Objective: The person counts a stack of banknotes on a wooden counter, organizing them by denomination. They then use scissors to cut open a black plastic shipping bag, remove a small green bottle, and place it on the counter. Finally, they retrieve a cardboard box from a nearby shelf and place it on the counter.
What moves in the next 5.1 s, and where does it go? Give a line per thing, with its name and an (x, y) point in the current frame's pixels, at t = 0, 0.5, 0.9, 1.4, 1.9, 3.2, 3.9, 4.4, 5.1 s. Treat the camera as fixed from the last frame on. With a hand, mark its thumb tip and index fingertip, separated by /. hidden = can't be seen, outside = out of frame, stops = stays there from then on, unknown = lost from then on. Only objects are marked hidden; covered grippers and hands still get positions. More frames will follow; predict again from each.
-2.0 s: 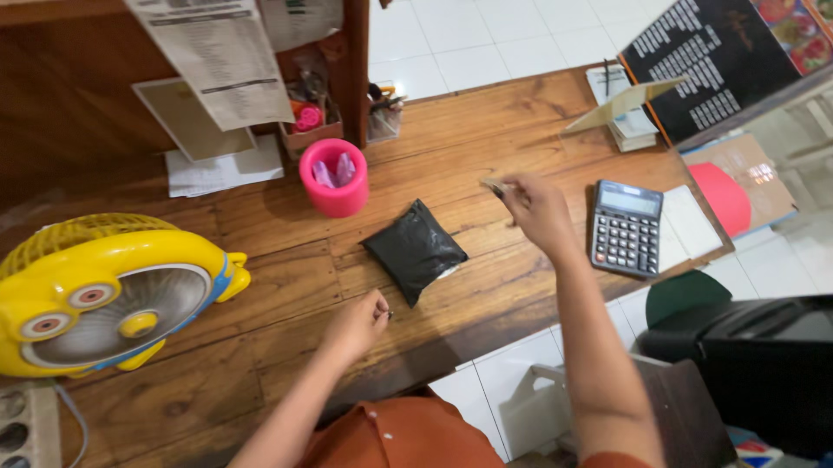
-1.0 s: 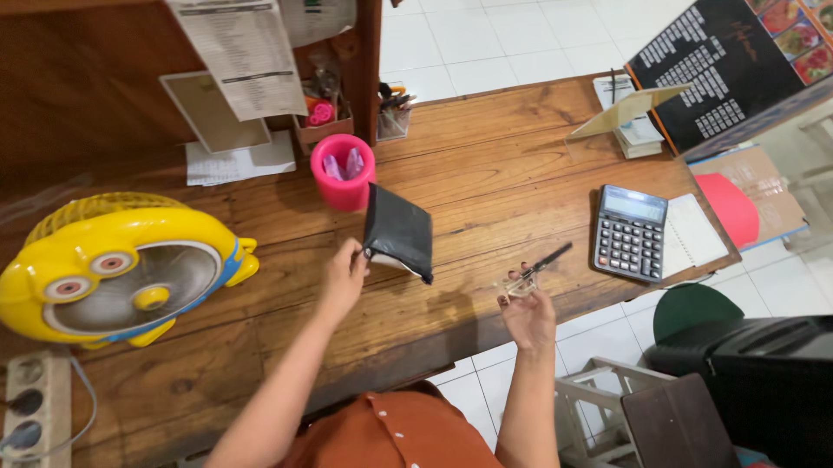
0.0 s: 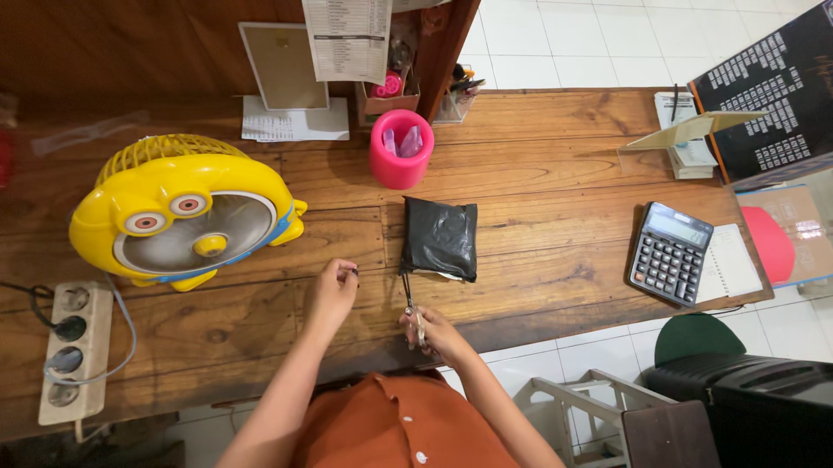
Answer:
scissors with clear handles: (411, 312) (438, 322) (461, 298) (458, 314) (469, 310) (464, 289) (473, 297) (468, 289) (491, 281)
black plastic shipping bag with white label: (439, 239) (439, 239) (442, 234) (455, 240) (465, 238) (446, 251) (452, 248) stops
left hand: (354, 273)/(351, 269) (365, 275)/(365, 271) (407, 262)/(407, 257) (431, 263)/(426, 261) (441, 268)/(438, 264) (439, 279)/(431, 253) (443, 265)/(438, 260) (445, 260)/(440, 257) (441, 252)/(441, 238)
right hand: (411, 314)/(405, 322) (436, 332)/(432, 332) (470, 297)/(447, 305) (463, 316)/(440, 330) (459, 312)/(443, 313) (473, 284)/(451, 291) (467, 295)/(450, 304) (460, 288)/(449, 293) (472, 285)/(469, 287)

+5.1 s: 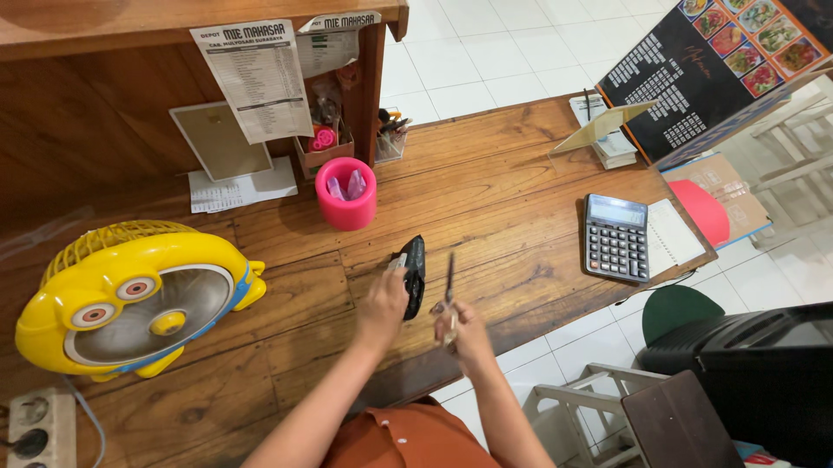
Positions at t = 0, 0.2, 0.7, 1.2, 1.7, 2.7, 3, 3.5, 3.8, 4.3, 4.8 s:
scissors with clear handles: (449, 302) (450, 294) (432, 318) (430, 307) (472, 298) (468, 305) stops
black plastic shipping bag with white label: (410, 274) (410, 278) (414, 275) (409, 269) (401, 279) (390, 290) (386, 298) (389, 296) (396, 293) (401, 289) (400, 286)
left hand: (404, 284)/(401, 271) (411, 283)/(408, 273) (413, 280)/(410, 276) (414, 294)/(409, 287) (390, 275)/(382, 267) (357, 271)/(354, 274) (359, 287)/(357, 289) (383, 307)/(377, 307) (375, 307)/(339, 285) (368, 291)/(370, 290) (367, 288)/(365, 284)
right hand: (440, 308)/(438, 311) (441, 300)/(435, 305) (429, 318)/(420, 331) (423, 300)/(416, 310) (461, 297)/(481, 301) (422, 272)/(420, 262) (412, 294)/(411, 284) (403, 322)/(410, 313) (411, 318)/(408, 284) (432, 328)/(436, 281) (423, 325)/(427, 289)

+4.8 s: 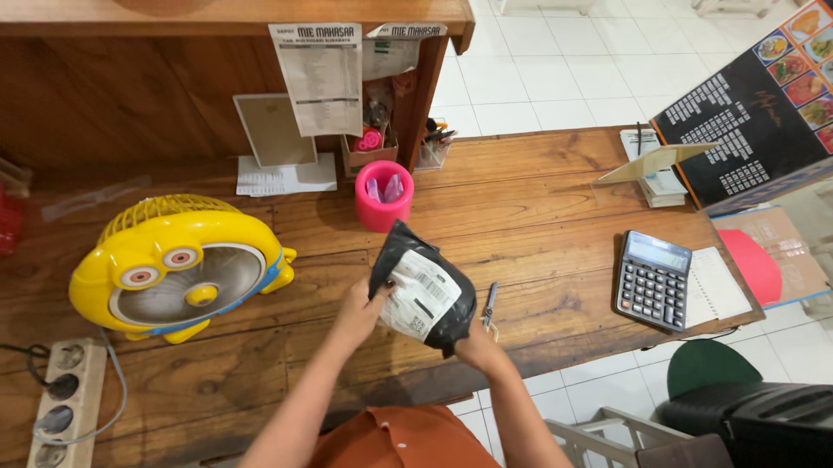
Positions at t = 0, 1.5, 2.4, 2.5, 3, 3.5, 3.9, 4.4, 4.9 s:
black plastic shipping bag with white label: (422, 290) (362, 302) (304, 403) (255, 459) outside outside outside outside outside
black bubble wrap: hidden (502, 288) (418, 262) stops
small green bottle: hidden (560, 323) (422, 328) (370, 353) outside outside outside outside outside
left hand: (390, 287)/(388, 283) (329, 292)/(323, 296) (270, 404)/(275, 388) outside/(218, 441) outside outside outside outside outside
right hand: (439, 332)/(448, 297) (570, 301)/(558, 290) (408, 332)/(402, 336) (356, 360)/(353, 370) outside outside outside outside outside

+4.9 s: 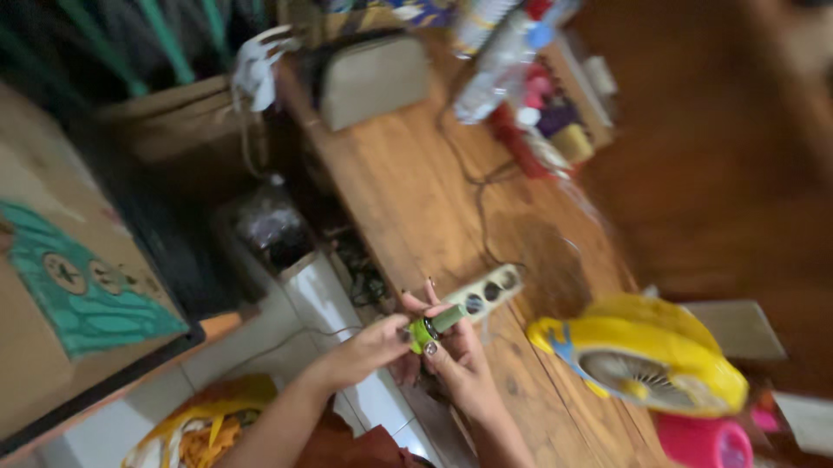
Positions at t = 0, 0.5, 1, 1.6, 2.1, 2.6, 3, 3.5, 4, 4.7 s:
small green bottle: (431, 328) outside outside outside outside outside outside outside outside outside
left hand: (403, 332)/(422, 336) outside/(625, 467) outside outside outside outside outside outside outside outside
right hand: (429, 344)/(429, 309) outside outside outside outside outside outside outside outside outside

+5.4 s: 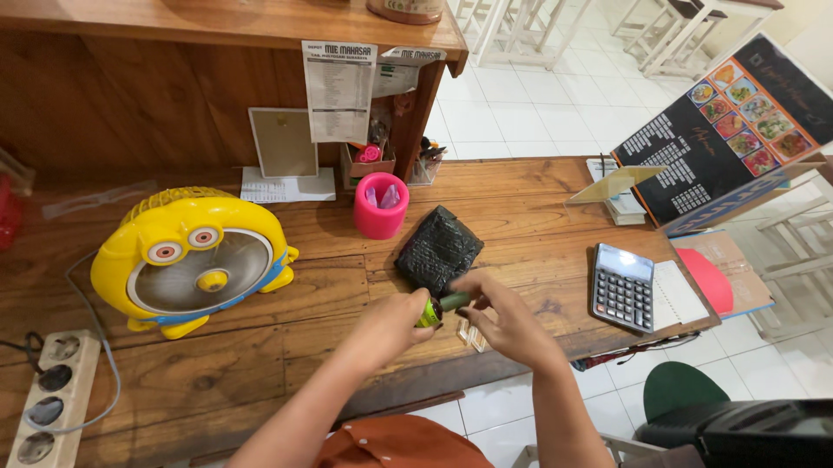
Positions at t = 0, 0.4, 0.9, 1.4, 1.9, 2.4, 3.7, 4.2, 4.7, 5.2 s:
scissors with clear handles: (471, 333) (471, 333) (471, 333) (471, 333) (471, 333) (471, 333) (455, 98) (428, 129) stops
black bubble wrap: (439, 250) (439, 250) (439, 250) (439, 250) (439, 250) (439, 250) (439, 250) (436, 239) (443, 253) (418, 292)
small green bottle: (435, 309) (425, 312) (419, 309) (437, 323) (463, 297) (528, 261) hidden hidden (535, 260) (535, 260)
left hand: (433, 332)/(418, 311) (424, 333)/(409, 314) (419, 331)/(404, 314) (441, 344)/(440, 327) (460, 321)/(454, 267) (410, 296)/(406, 275) (374, 265)/(372, 250) (436, 259)/(424, 235) (428, 268)/(423, 248) (372, 309)/(374, 305)
right hand: (462, 306)/(457, 284) (451, 298)/(447, 290) (445, 303)/(440, 298) (448, 297)/(460, 307) (466, 306)/(464, 292) (522, 261)/(532, 256) (462, 108)/(463, 105) (438, 122)/(428, 107) (459, 255)/(463, 249) (470, 265)/(486, 246)

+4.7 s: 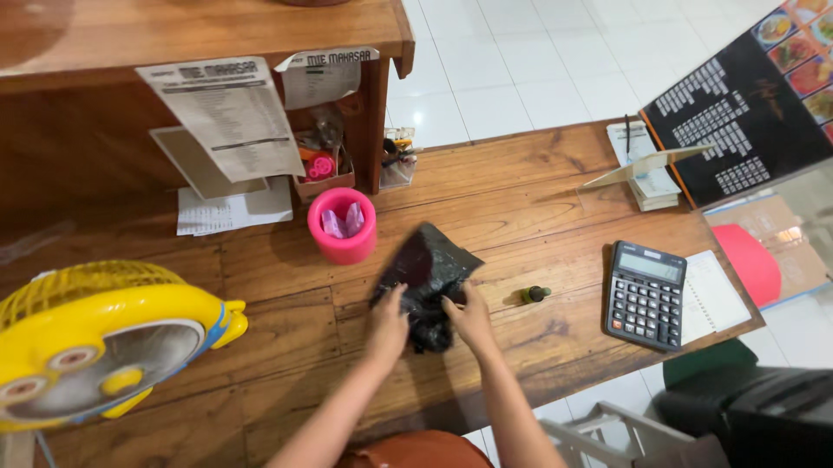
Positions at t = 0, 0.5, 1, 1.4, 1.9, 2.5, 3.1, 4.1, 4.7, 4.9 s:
black bubble wrap: (427, 283) (399, 338) (404, 341) (407, 352) (380, 354) stops
small green bottle: (535, 295) (535, 295) (535, 295) (535, 295) (522, 298) (576, 355) (718, 333) (713, 281) (660, 180) hidden
black desk calculator: (646, 295) (646, 295) (646, 295) (646, 295) (646, 295) (646, 295) (646, 295) (686, 270) (725, 273) (725, 273)
white spiral notepad: (711, 295) (711, 295) (711, 295) (711, 295) (711, 295) (711, 295) (711, 295) (731, 260) (755, 263) (755, 263)
left hand: (408, 311)/(401, 285) (344, 368)/(347, 360) (308, 397)/(301, 378) (330, 410)/(317, 377) (329, 404)/(283, 373) (389, 415)/(366, 373) (573, 346)/(568, 332) (650, 303)/(642, 301) (662, 306)/(648, 301) (609, 336)/(597, 330)
right hand: (443, 298)/(448, 287) (456, 319)/(474, 296) (520, 319)/(509, 316) (504, 340)/(499, 311) (501, 315)/(533, 288) (571, 348)/(580, 336) (724, 330)/(726, 321) (714, 277)/(726, 275) (670, 179)/(672, 169) (618, 170)/(625, 162)

